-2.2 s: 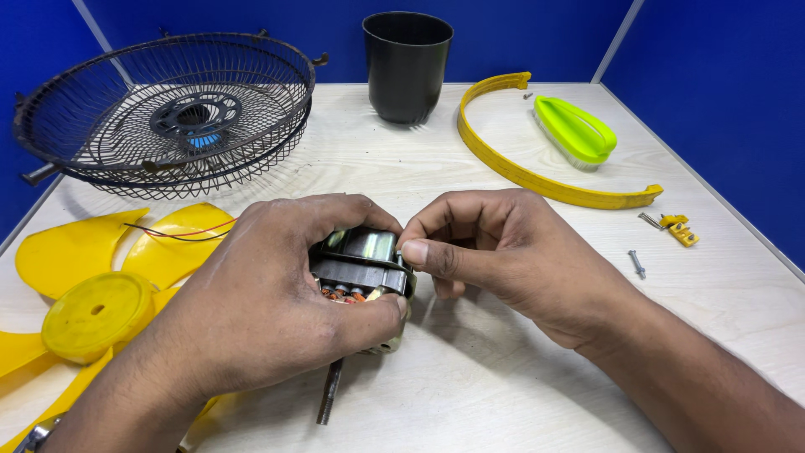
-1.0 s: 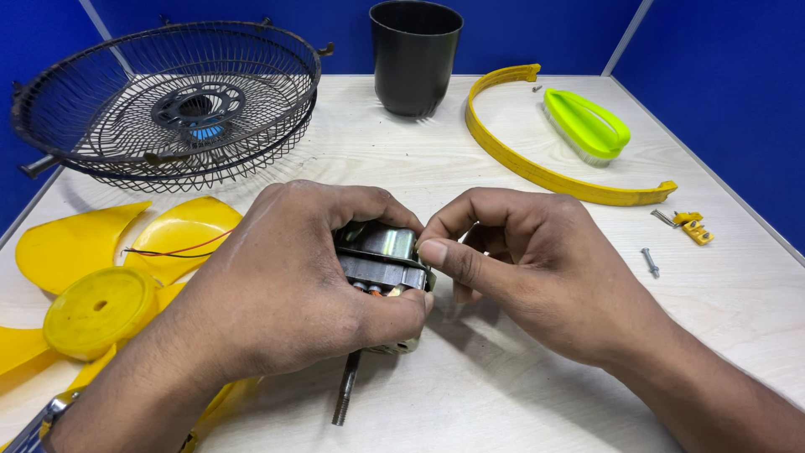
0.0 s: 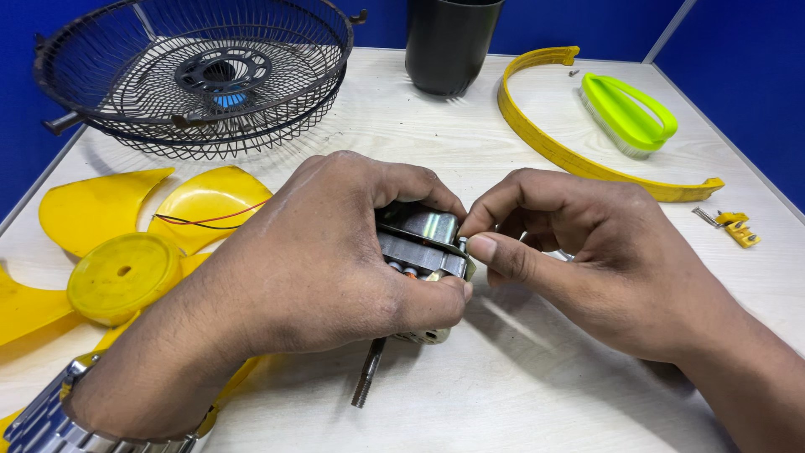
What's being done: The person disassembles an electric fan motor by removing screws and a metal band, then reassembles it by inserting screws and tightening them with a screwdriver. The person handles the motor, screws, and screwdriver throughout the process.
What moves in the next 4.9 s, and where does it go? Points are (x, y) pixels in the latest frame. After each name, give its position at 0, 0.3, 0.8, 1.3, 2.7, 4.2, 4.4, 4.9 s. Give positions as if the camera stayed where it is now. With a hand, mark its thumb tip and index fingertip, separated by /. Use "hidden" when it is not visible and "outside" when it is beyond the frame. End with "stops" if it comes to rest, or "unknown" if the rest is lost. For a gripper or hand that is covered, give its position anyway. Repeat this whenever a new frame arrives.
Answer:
metal fan motor: (421, 260) (418, 258) (418, 257) (415, 258) (418, 259) (418, 254) (414, 256) (405, 256)
right hand: (481, 254)/(480, 241) (486, 261)/(472, 244) (485, 254)/(467, 240) (474, 245)/(463, 241) (483, 250)/(487, 255) (473, 244)/(477, 247) (479, 260)/(480, 253) (479, 260)/(469, 238)

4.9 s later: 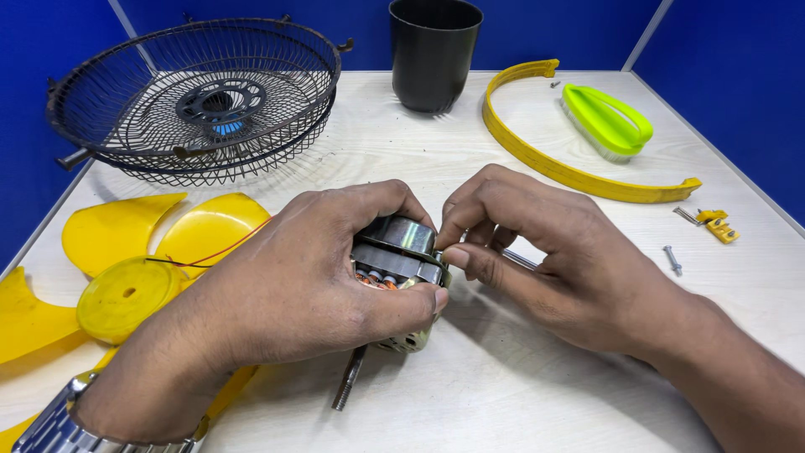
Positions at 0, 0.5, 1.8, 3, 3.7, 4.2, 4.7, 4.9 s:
metal fan motor: (394, 267) (396, 273) (397, 272) (400, 275) (395, 273) (400, 265) (414, 258) (410, 256)
small metal nut: (439, 254) hidden hidden hidden (439, 264) (444, 254) (446, 226) (442, 228)
left hand: (437, 304)/(421, 249) (429, 312)/(419, 267) (430, 313)/(423, 267) (434, 315)/(426, 263) (434, 315)/(422, 264) (431, 304)/(420, 250) (434, 287)/(421, 233) (441, 287)/(429, 220)
right hand: (463, 268)/(453, 248) (457, 267)/(447, 252) (475, 291)/(454, 253) (470, 275)/(452, 251) (459, 288)/(452, 265) (463, 272)/(452, 254) (465, 245)/(457, 228) (460, 242)/(453, 229)

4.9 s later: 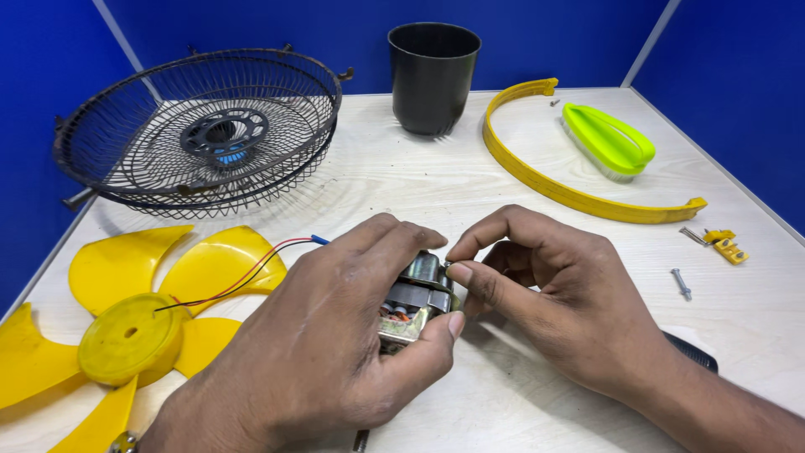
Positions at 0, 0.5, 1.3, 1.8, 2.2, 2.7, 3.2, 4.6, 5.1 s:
metal fan motor: (415, 302) (410, 297) (406, 300) (412, 310) (407, 313) (409, 313) (413, 310) (398, 287) (404, 285)
small metal nut: (447, 264) (447, 268) hidden hidden hidden hidden hidden (453, 292) (470, 280)
left hand: (447, 336)/(433, 262) (431, 335)/(425, 215) (433, 334)/(419, 231) (431, 348)/(417, 247) (424, 352)/(412, 255) (427, 356)/(417, 258) (424, 356)/(415, 230) (426, 313)/(394, 204) (433, 315)/(401, 208)
right hand: (465, 278)/(457, 264) (466, 284)/(454, 271) (456, 275)/(456, 281) (453, 278)/(455, 277) (452, 281)/(446, 277) (452, 273)/(454, 282) (437, 269)/(451, 286) (509, 246)/(519, 249) (470, 292)/(468, 272)

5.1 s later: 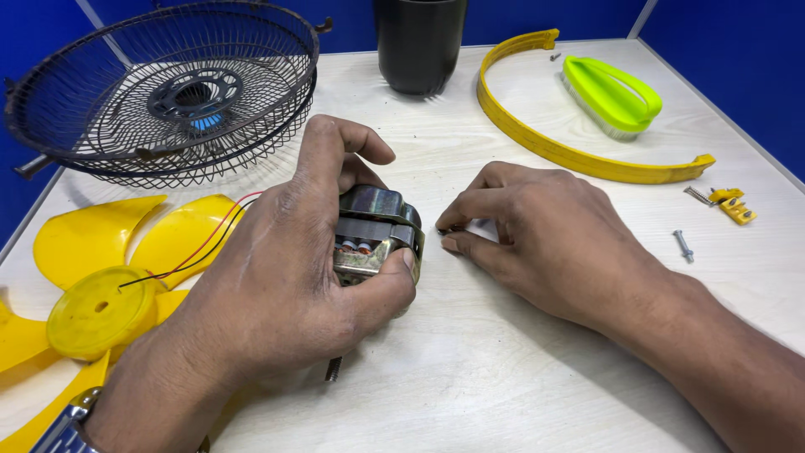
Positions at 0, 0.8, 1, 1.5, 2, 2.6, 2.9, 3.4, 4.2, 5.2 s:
small metal nut: (444, 233) (396, 215) (397, 215) (397, 220) (396, 225) (398, 222) (396, 223) (395, 225) (395, 223) hidden
left hand: (404, 264)/(372, 157) (395, 280)/(370, 174) (397, 279)/(371, 171) (393, 283)/(372, 179) (399, 281)/(378, 202) (397, 279)/(380, 206) (396, 281)/(382, 203) (400, 279)/(379, 210) (398, 281)/(381, 208) (394, 272)/(379, 211)
right hand: (447, 249)/(447, 231) (413, 211)/(410, 217) (413, 216)/(415, 213) (418, 220)/(414, 223) (415, 227)/(409, 221) (417, 224)/(415, 222) (416, 223)/(413, 219) (418, 229)/(410, 223) (417, 228)/(413, 225) (410, 218)/(413, 230)

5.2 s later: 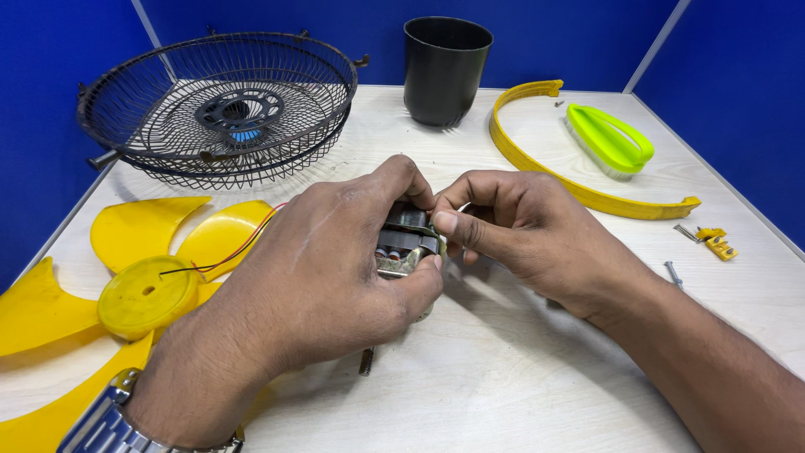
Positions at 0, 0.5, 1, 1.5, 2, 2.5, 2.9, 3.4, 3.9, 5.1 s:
right hand: (439, 223)/(438, 236) (442, 225)/(440, 237) (437, 228)/(433, 236) (433, 227)/(433, 233) (421, 220)/(427, 236) (427, 223)/(432, 235) (417, 224)/(437, 241) (445, 232)/(446, 234) (429, 229)/(456, 254) (445, 223)/(441, 237)

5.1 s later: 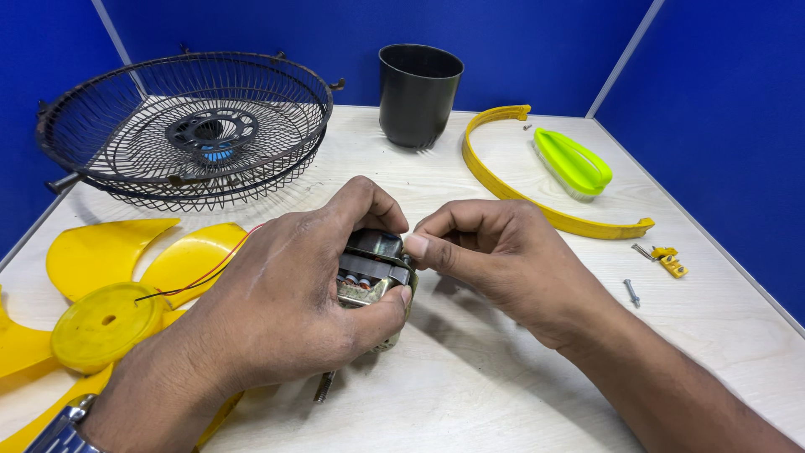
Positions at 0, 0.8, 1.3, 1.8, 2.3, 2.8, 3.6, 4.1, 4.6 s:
left hand: (399, 303)/(386, 233) (394, 302)/(385, 235) (397, 302)/(384, 231) (398, 302)/(385, 232) (397, 302)/(384, 232) (397, 304)/(384, 236) (395, 299)/(383, 225) (398, 292)/(390, 215) (398, 298)/(391, 199)
right hand: (414, 248)/(412, 260) (393, 243)/(412, 252) (403, 243)/(408, 249) (410, 256)/(411, 248) (411, 252)/(410, 250) (413, 255)/(413, 253) (405, 240)/(407, 253) stops

